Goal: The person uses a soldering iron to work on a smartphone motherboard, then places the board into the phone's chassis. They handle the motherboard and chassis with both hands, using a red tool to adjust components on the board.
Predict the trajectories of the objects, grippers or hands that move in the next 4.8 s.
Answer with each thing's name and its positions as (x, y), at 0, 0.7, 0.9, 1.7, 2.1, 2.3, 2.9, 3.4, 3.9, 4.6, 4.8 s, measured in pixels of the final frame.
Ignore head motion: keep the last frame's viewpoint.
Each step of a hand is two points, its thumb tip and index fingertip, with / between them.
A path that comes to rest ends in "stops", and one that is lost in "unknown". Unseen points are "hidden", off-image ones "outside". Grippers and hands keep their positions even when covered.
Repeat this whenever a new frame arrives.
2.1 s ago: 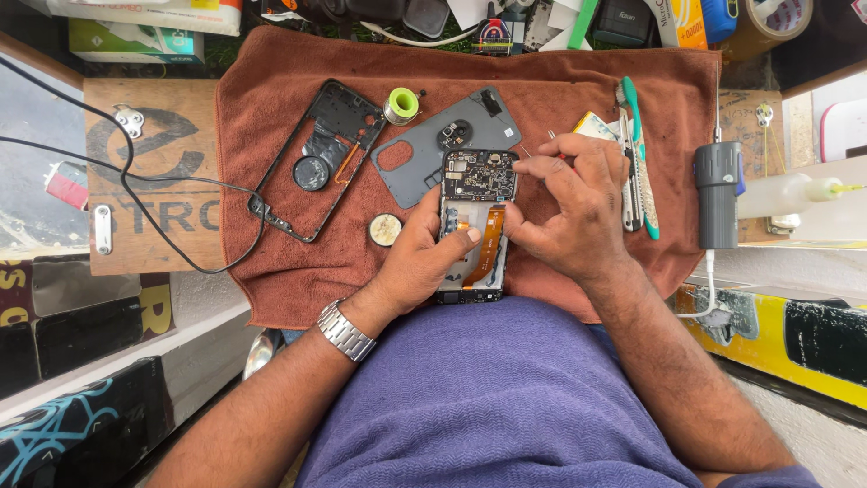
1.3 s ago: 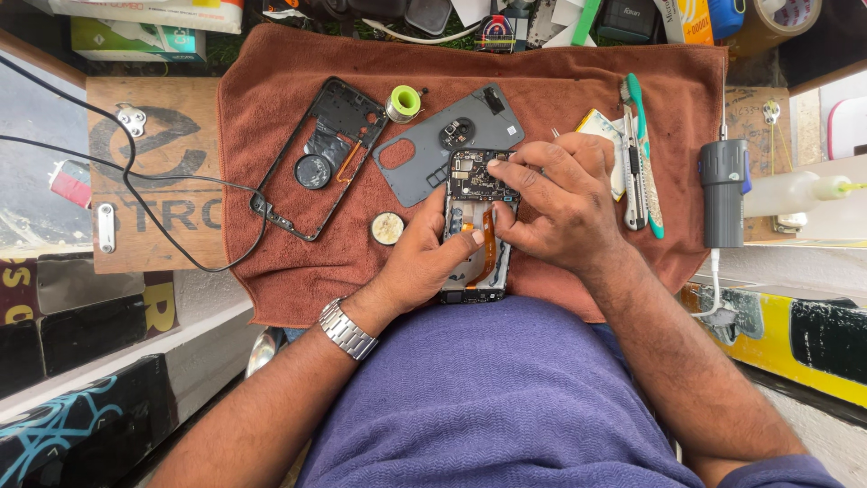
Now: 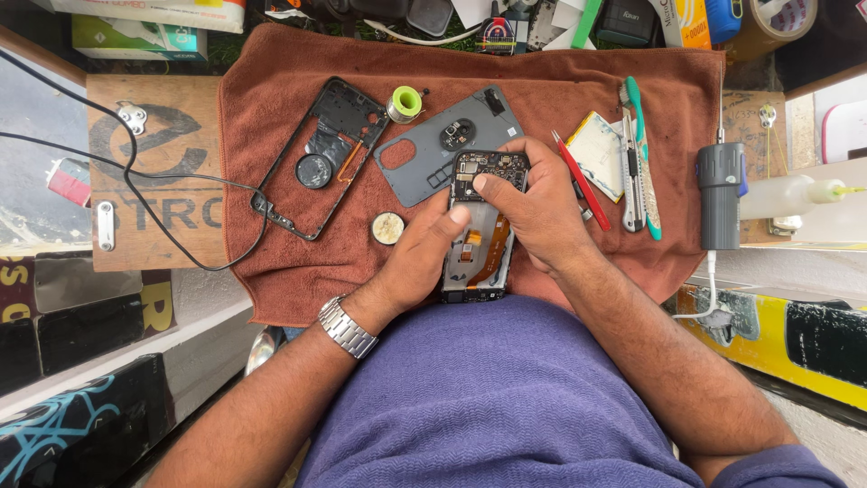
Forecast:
left hand: (462, 212)/(486, 190) (446, 193)/(460, 183) (444, 192)/(460, 181) (455, 201)/(465, 185) (456, 202)/(467, 186) (455, 201)/(466, 183) (479, 229)/(477, 184) (473, 202)/(474, 198) stops
right hand: (478, 181)/(489, 163) (508, 186)/(500, 159) (515, 191)/(503, 164) (504, 198)/(504, 182) (498, 198)/(488, 187) (495, 197)/(488, 187) (520, 172)/(513, 166) (509, 183)/(502, 174) (506, 185)/(500, 175) (500, 187)/(495, 180) (499, 187)/(493, 176)

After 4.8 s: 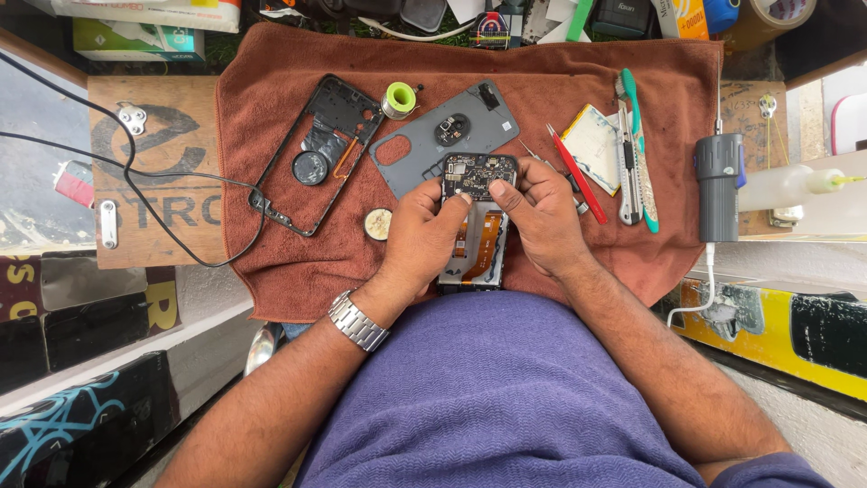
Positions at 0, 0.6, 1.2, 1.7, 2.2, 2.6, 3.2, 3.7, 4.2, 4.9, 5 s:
right hand: (496, 184)/(490, 173) (495, 187)/(489, 176) (496, 185)/(490, 174) (495, 185)/(489, 175) (495, 185)/(489, 175) (496, 185)/(488, 175) (502, 182)/(490, 177) (503, 181)/(490, 174) (517, 193)/(494, 171) (498, 202)/(494, 168) (497, 200)/(492, 170)

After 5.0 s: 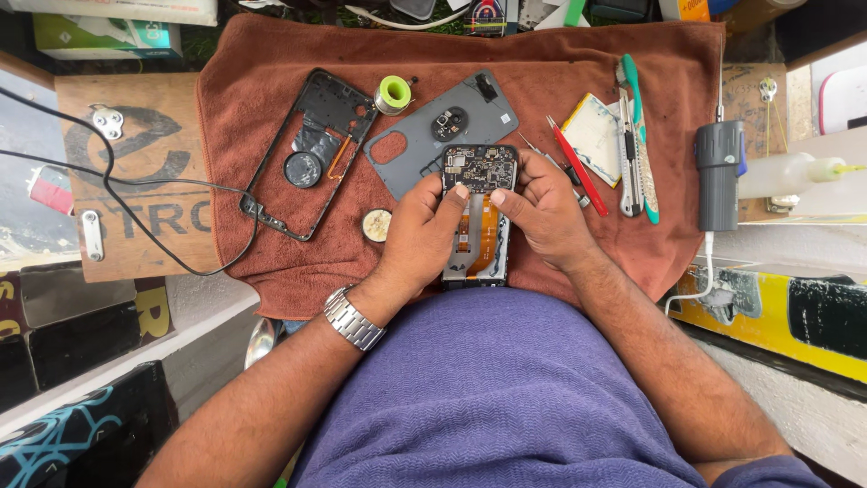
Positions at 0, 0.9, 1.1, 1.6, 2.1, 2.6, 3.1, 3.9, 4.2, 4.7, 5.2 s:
small black camera module: hidden hidden hidden hidden hidden hidden hidden hidden hidden (444, 112) (550, 105)
right hand: (494, 194)/(488, 163) (491, 190)/(486, 167) (489, 192)/(488, 168) (500, 189)/(507, 147) (472, 201)/(477, 189) (476, 198)/(477, 189) (474, 193)/(479, 186) (443, 127)/(430, 100) (439, 129)/(435, 116) (442, 120)/(442, 107) (547, 87)/(547, 71)

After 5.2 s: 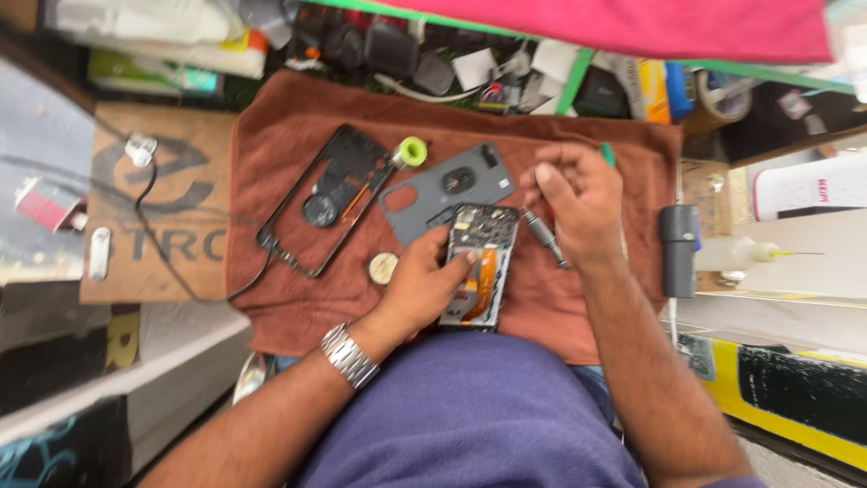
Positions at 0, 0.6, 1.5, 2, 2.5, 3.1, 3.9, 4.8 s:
opened phone chassis with motherboard: (478, 266) (550, 247) (675, 412) outside outside outside outside (624, 412)
small black camera module: (545, 185) (704, 188) (809, 399) outside outside (739, 458) hidden hidden
left hand: (475, 255)/(482, 242) (562, 215)/(570, 186) (716, 365)/(746, 287) outside/(787, 426) outside/(798, 469) outside/(784, 475) (734, 476)/(741, 463) (569, 314)/(589, 299)
right hand: (542, 172)/(542, 159) (707, 207)/(718, 186) (814, 421)/(858, 405) outside outside (719, 474)/(773, 468) (719, 474)/(796, 449) (699, 449)/(715, 406)

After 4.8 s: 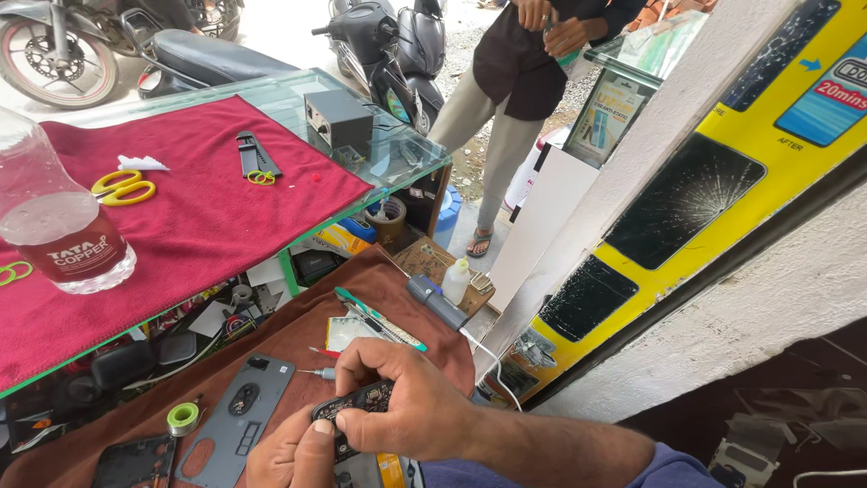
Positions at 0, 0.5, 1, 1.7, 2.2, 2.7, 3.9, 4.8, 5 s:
opened phone chassis with motherboard: (373, 447) (370, 450) (369, 447) (345, 423) (352, 411) (359, 410) (339, 437) stops
left hand: (324, 424)/(343, 403) (324, 415)/(347, 398) (328, 404)/(346, 387) (307, 390)/(296, 380) (321, 391)/(311, 384) (322, 388)/(302, 379) (315, 423)/(320, 413) (313, 411)/(320, 403) (314, 412)/(322, 402)
right hand: (346, 428)/(348, 401) (345, 419)/(349, 390) (344, 406)/(352, 383) (323, 396)/(332, 370) (329, 398)/(338, 375) (337, 393)/(344, 369) (318, 360)/(318, 354) (256, 423)/(250, 415) (252, 430)/(243, 421)

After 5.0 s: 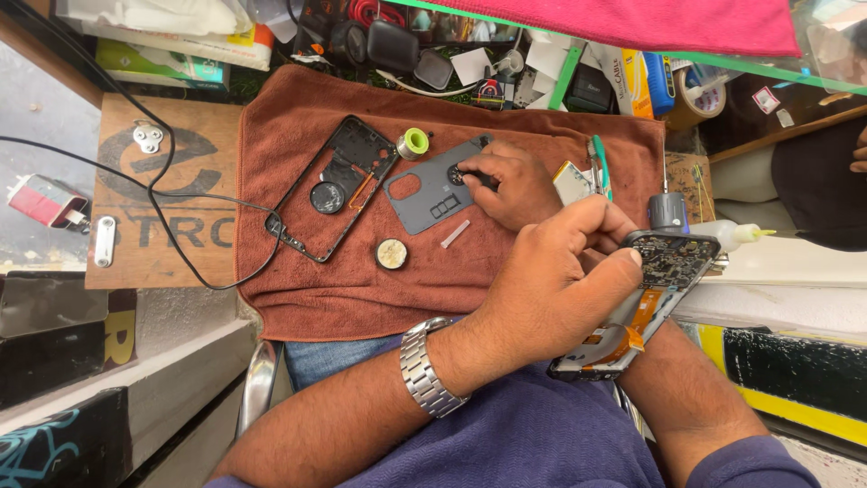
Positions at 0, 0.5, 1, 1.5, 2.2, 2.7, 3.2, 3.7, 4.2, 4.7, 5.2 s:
opened phone chassis with motherboard: (639, 305) (636, 305) (641, 311) (623, 337) (629, 346) (633, 346) (639, 350) (632, 349) (627, 348) (612, 335) (613, 324)
tiny black phone component: (461, 172) (480, 176) (502, 181) (670, 176) (733, 269) (692, 277) hidden hidden hidden hidden hidden
left hand: (635, 257)/(631, 247) (627, 254)/(629, 244) (627, 257)/(628, 246) (627, 256)/(630, 248) (633, 265)/(642, 258) (651, 271)/(653, 258) (667, 282)/(666, 269) (659, 280)/(655, 267) (655, 277)/(652, 265) (655, 275)/(644, 252) (649, 289)/(639, 247)
right hand: (466, 181)/(465, 166) (475, 193)/(480, 185) (500, 181)/(500, 161) (682, 192)/(690, 178) (739, 278)/(764, 257) (699, 283)/(709, 273) (726, 270)/(706, 260) (693, 282)/(675, 243) (685, 277)/(663, 246) (690, 253)/(671, 245) (479, 150)/(478, 138)

